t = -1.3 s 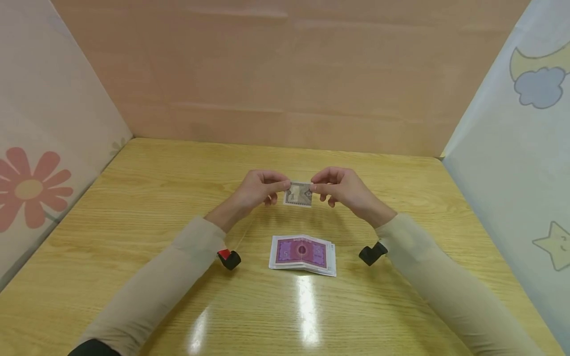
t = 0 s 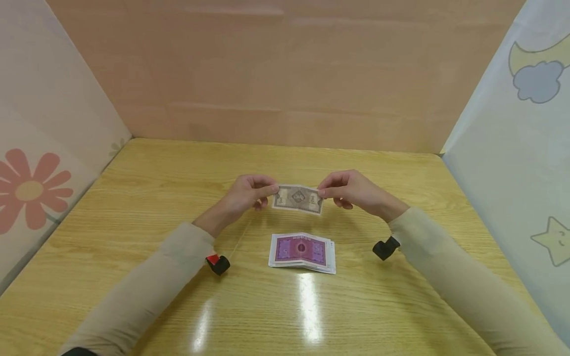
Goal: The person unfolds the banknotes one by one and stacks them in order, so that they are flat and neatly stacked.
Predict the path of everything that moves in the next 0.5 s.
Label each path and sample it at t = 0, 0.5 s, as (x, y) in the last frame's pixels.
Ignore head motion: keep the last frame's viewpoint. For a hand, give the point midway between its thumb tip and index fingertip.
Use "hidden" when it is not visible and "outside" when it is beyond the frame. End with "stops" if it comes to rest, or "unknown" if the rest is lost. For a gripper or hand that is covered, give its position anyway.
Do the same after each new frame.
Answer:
small brown banknote: (298, 199) (303, 220)
left hand: (282, 190) (285, 212)
right hand: (325, 194) (330, 214)

